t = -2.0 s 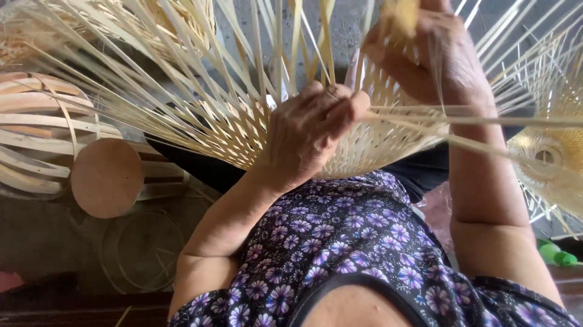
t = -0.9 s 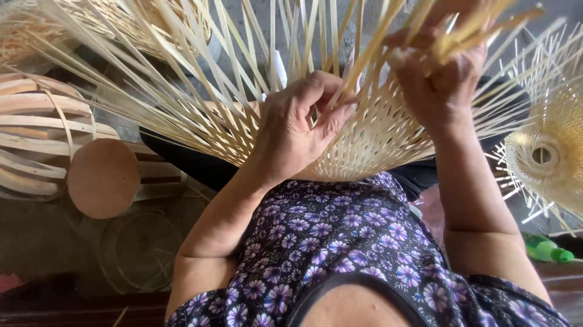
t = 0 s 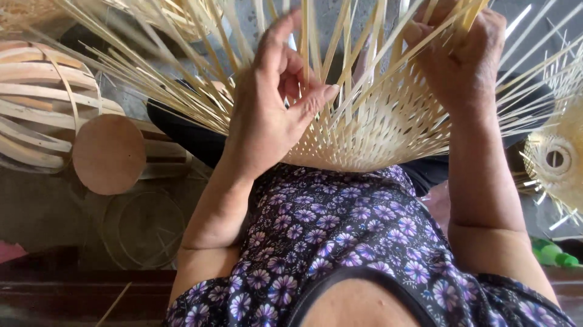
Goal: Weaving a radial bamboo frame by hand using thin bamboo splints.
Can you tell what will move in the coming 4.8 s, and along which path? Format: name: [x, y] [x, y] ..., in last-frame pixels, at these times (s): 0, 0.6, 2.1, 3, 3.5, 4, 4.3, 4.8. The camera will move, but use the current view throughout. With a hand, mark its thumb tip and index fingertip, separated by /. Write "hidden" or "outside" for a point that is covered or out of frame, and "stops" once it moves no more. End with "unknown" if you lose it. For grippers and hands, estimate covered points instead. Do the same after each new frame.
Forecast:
half-woven bamboo basket with long radial splints: [344, 116] [340, 115] [344, 114] [362, 120] [363, 123] [360, 124] stops
left hand: [333, 84]/[307, 28] [328, 85]/[321, 76] [335, 80]/[317, 71] [370, 112]/[365, 82] [387, 111]/[380, 95] [372, 101]/[361, 96] [376, 95]/[362, 87] [373, 98]/[363, 93]
right hand: [423, 34]/[419, 33] [426, 28]/[427, 33] [426, 28]/[429, 28] [424, 50]/[423, 13] [404, 57]/[419, 40] [392, 86]/[414, 65] [405, 62]/[417, 47] [455, 34]/outside

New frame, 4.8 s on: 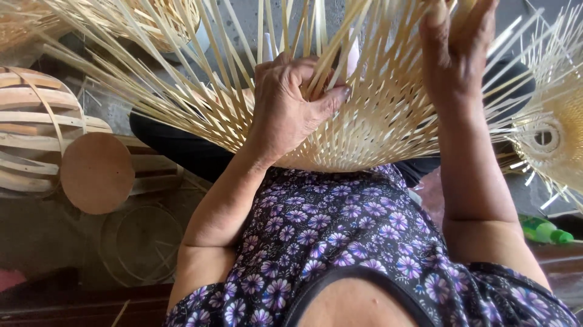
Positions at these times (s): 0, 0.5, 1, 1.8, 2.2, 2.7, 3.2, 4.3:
left hand: [347, 92]/[338, 89] [350, 89]/[334, 69] [348, 104]/[345, 66] [345, 92]/[341, 77] [346, 90]/[342, 78] [356, 94]/[350, 87] [361, 104]/[369, 103] [346, 95]/[328, 74]
right hand: [421, 22]/outside [396, 51]/[416, 28] [404, 42]/[420, 10] [404, 42]/[414, 21] [393, 67]/[393, 41] [356, 71]/[354, 45] [355, 85]/[351, 48] [409, 22]/[422, 7]

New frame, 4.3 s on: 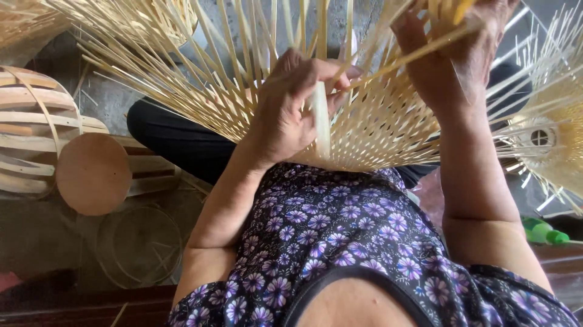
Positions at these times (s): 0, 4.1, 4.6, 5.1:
half-woven bamboo basket with long radial splints: [337, 120] [337, 112] [344, 113] [355, 106]
left hand: [349, 95]/[332, 74] [376, 103]/[380, 70] [376, 110]/[379, 80] [379, 104]/[381, 76]

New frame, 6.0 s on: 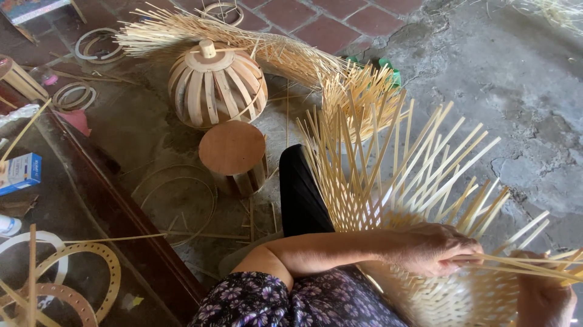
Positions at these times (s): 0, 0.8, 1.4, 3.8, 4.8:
half-woven bamboo basket with long radial splints: [433, 261] [432, 258] [435, 265] [430, 261] [451, 262]
left hand: [458, 273]/[479, 260] [458, 274]/[477, 259] [474, 255]/[467, 248] [468, 279]/[479, 270] [474, 248]/[474, 247]
right hand: [523, 267]/[518, 263] [520, 266]/[522, 263] [515, 254]/[516, 251] [498, 250]/[502, 226] [480, 246]/[494, 229]

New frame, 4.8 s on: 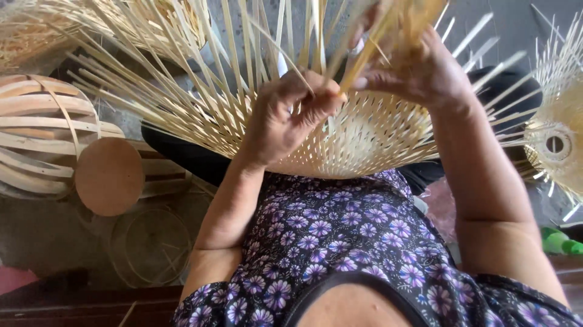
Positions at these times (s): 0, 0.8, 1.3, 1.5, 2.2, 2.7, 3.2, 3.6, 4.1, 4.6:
half-woven bamboo basket with long radial splints: [335, 127] [334, 121] [334, 121] [336, 122] [329, 122] [329, 121] [331, 121] [328, 105] [338, 103] [330, 131]
left hand: [336, 99]/[335, 96] [339, 105]/[328, 81] [334, 98]/[342, 100] [347, 104]/[350, 103] [335, 90]/[320, 72] [300, 68]/[292, 40] [311, 68]/[306, 21] [317, 85]/[315, 20] [327, 86]/[319, 81] [334, 107]/[324, 61]
right hand: [349, 82]/[351, 48] [384, 41]/[381, 39] [371, 57]/[394, 16] [372, 53]/[367, 35] [363, 58]/[369, 47] [374, 52]/[376, 43] [378, 58]/[386, 37] [387, 59]/[392, 47] [421, 48]/[436, 40] [370, 64]/[377, 43]

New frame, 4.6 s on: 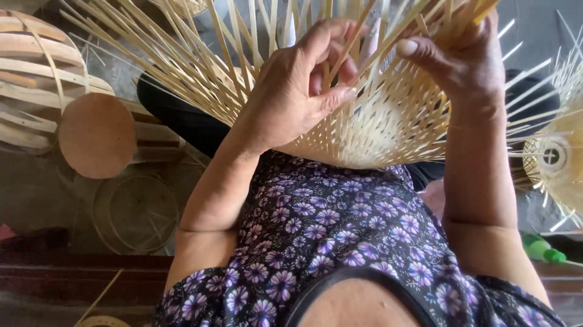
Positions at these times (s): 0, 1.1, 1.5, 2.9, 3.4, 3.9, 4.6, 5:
half-woven bamboo basket with long radial splints: [346, 116] [355, 107] [353, 103] [358, 108] [355, 111] [352, 111] [357, 113] [361, 112]
left hand: [354, 90]/[351, 35] [355, 79]/[354, 80] [371, 67]/[368, 62] [377, 75]/[378, 68] [384, 84]/[392, 78] [371, 73]/[367, 64] [362, 82]/[371, 78] [369, 76]/[361, 72]
right hand: [400, 45]/[410, 20] [377, 51]/[388, 23] [423, 42]/[420, 20] [387, 56]/[388, 42] [377, 63]/[399, 44] [394, 103]/[413, 81] [413, 47]/[424, 29] [404, 57]/[429, 30]

